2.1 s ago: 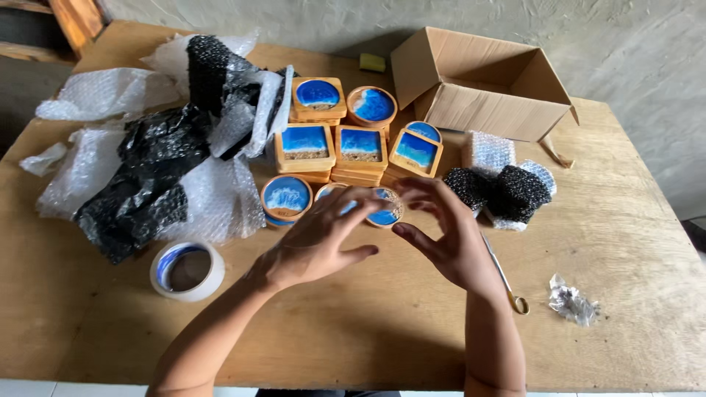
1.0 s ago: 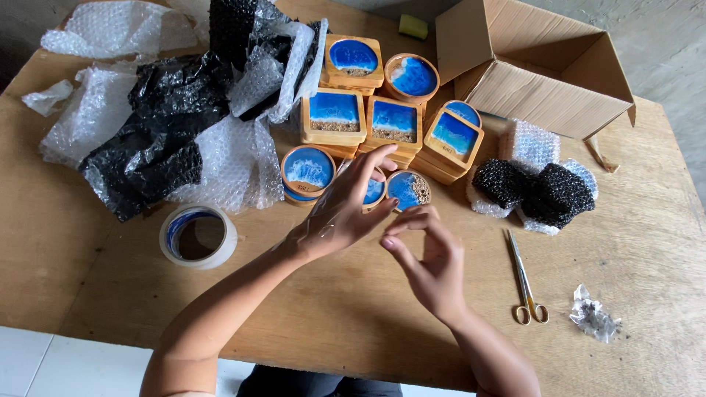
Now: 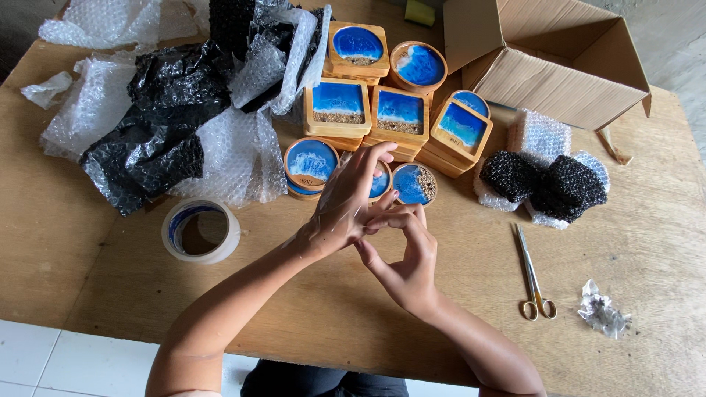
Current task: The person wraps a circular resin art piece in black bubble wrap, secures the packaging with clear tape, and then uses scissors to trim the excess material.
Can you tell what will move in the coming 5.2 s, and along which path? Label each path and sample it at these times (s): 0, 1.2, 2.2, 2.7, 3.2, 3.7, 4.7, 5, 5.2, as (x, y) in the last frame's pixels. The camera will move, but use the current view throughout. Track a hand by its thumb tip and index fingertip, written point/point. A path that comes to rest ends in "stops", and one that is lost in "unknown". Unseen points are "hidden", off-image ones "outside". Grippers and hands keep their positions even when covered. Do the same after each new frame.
black bubble wrap sheet: (152, 130) (152, 130) (152, 130) (140, 114) (137, 105) (140, 103) (5, 111) outside outside
left hand: (393, 192)/(394, 143) (401, 196)/(394, 152) (236, 159)/(238, 171) (214, 164)/(205, 150) (192, 180)/(178, 133) (148, 176)/(150, 130) outside outside outside
right hand: (354, 237)/(371, 229) (358, 247)/(410, 185) (389, 246)/(420, 242) (232, 176)/(225, 159) (245, 116)/(244, 119) (264, 159)/(259, 147) (184, 147)/(225, 92) (179, 150)/(225, 94) (180, 127)/(196, 73)

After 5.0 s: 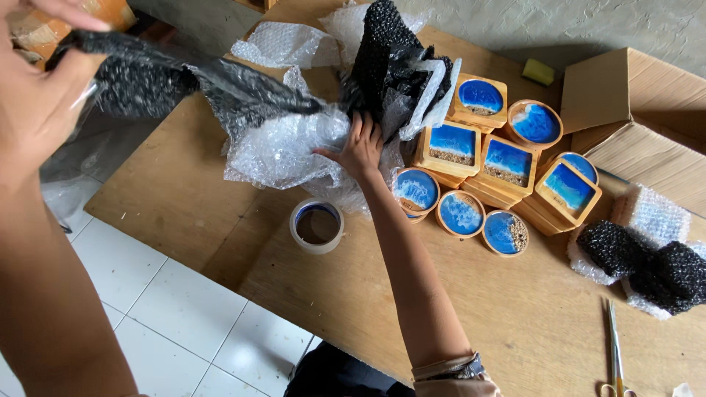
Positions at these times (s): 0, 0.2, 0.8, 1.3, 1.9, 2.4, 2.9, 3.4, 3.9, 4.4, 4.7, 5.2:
black bubble wrap sheet: (193, 79) (222, 109) (484, 257) (492, 306) (485, 305) (487, 307) (487, 301) stops
round blue resin wooden coaster: (576, 170) (576, 170) (576, 170) (576, 170) (576, 170) (576, 170) (576, 170) (584, 163) (600, 192) (481, 296) stops
left hand: (96, 32)/(100, 35) (164, 49)/(171, 38) (435, 256)/(461, 243) (464, 302)/(485, 291) (451, 342)/(480, 292) (464, 343)/(493, 285) (441, 334)/(452, 289) (432, 338)/(449, 288) (427, 325)/(449, 282) (428, 305)/(441, 273) (421, 305)/(443, 275) (435, 360)/(464, 300)
right hand: (313, 155)/(357, 116) (326, 139)/(353, 100) (537, 255)/(537, 240) (535, 303)/(553, 274) (475, 318)/(495, 271) (500, 348)/(524, 277) (610, 162)/(614, 157) (586, 167)/(613, 158) (632, 203)/(635, 210) (491, 320)/(485, 325) (483, 321)/(480, 325) (558, 302)/(575, 315)

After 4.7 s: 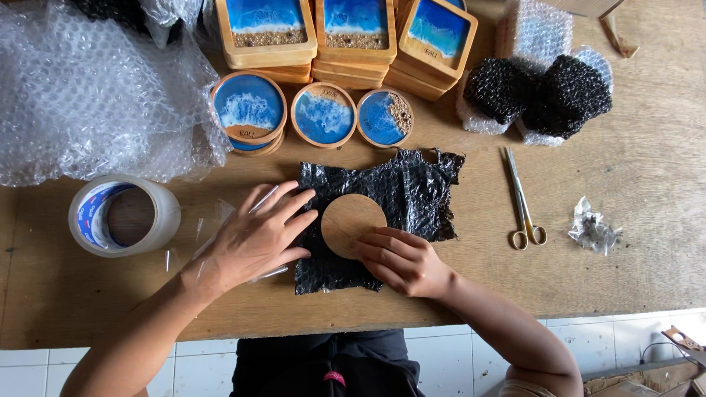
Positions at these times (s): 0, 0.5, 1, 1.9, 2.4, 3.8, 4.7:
black bubble wrap sheet: (375, 216) (375, 216) (375, 216) (375, 216) (375, 216) (378, 204) (380, 199)
round blue resin wooden coaster: (353, 226) (356, 226) (356, 226) (357, 227) (365, 224) (373, 217) (373, 217)
left hand: (308, 253)/(318, 210) (326, 323)/(342, 236) (306, 267)/(298, 204) (302, 257)/(303, 229) (303, 249)/(304, 223) (342, 286)/(347, 257) (351, 287)/(366, 253)
right hand: (360, 261)/(362, 262) (446, 188)/(465, 195) (324, 298)/(338, 277) (348, 261)/(354, 202) (346, 281)/(355, 221) (372, 292)/(388, 258) (388, 253)/(384, 249)

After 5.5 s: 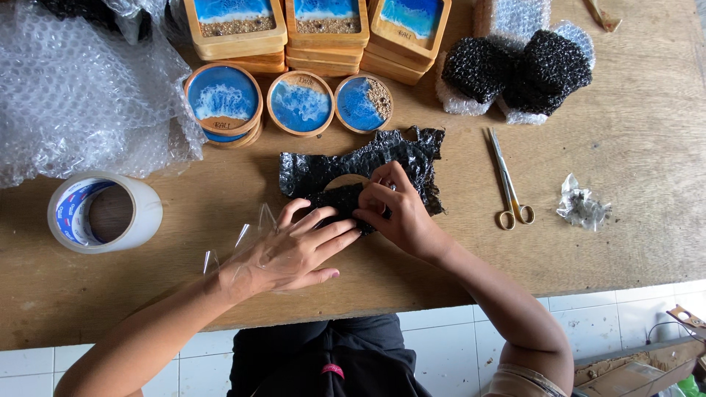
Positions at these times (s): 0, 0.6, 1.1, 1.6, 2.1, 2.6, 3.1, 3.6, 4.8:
black bubble wrap sheet: (362, 185) (367, 183) (344, 188) (336, 181) (330, 181) (327, 184) (324, 180) (324, 186) (336, 186)
left hand: (338, 271)/(357, 236) (344, 270)/(357, 232) (342, 268)/(353, 229) (335, 270)/(345, 232) (331, 257)/(333, 233) (333, 260)/(329, 224) (329, 261)/(322, 227) (328, 263)/(311, 237) (321, 207)/(310, 221)
right hand: (357, 210)/(368, 205) (430, 201)/(440, 198) (364, 216)/(373, 209) (350, 211)/(358, 209) (347, 220)/(340, 215) (342, 215)/(333, 207) (288, 218)/(282, 209) (298, 224)/(295, 221) (357, 232)/(361, 202)

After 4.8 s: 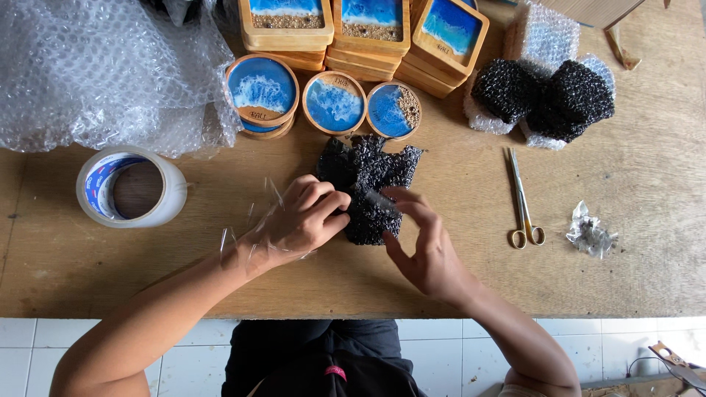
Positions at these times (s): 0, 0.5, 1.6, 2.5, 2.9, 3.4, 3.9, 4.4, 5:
black bubble wrap sheet: (366, 187) (370, 190) (367, 220) (365, 229) (372, 229) (382, 227) stops
clear tape strip: (381, 202) (414, 191) (382, 192) (367, 184) (383, 195) (379, 189) (388, 186) (383, 188) (373, 210)
left hand: (349, 206)/(336, 219) (336, 215)/(347, 213) (360, 246)/(349, 210) (347, 237)/(355, 193) (350, 238)/(354, 196) (345, 248)/(362, 218) (350, 249)/(367, 219) (349, 240)/(360, 217) (350, 241)/(357, 213)
right hand: (383, 234)/(392, 205) (408, 204)/(446, 168) (370, 216)/(388, 204) (369, 210)/(380, 191) (382, 220)/(395, 204) (379, 228)/(390, 192) (387, 232)/(406, 192) (416, 232)/(402, 189) (366, 257)/(389, 215)

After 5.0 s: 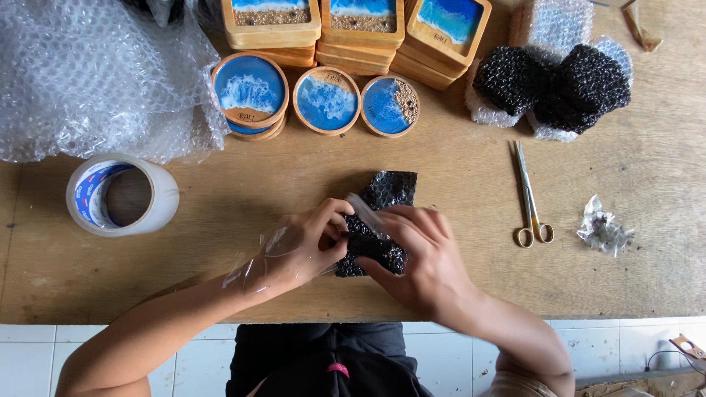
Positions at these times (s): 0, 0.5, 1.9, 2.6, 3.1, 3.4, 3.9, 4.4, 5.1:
black bubble wrap sheet: (375, 229) (371, 231) (372, 228) (374, 224) (386, 231) (387, 232) (390, 234) (381, 240) (388, 236)
clear tape strip: (365, 214) (341, 203) (349, 212) (379, 164) (374, 137) (380, 142) (369, 169) (359, 196) (374, 247)
left hand: (345, 244)/(351, 216) (342, 247)/(345, 219) (337, 248)/(337, 235) (350, 251)/(352, 248) (352, 248)/(365, 241) (349, 249)/(367, 241) (349, 248)/(363, 243) (345, 243)/(361, 240) (339, 239)/(348, 237)
right hand: (359, 263)/(382, 219) (362, 238)/(361, 204) (357, 234)/(362, 225) (369, 217)/(398, 170) (366, 200)/(388, 144) (373, 192)/(389, 151) (369, 206)/(381, 150) (372, 227)/(376, 200) (367, 279)/(385, 255)

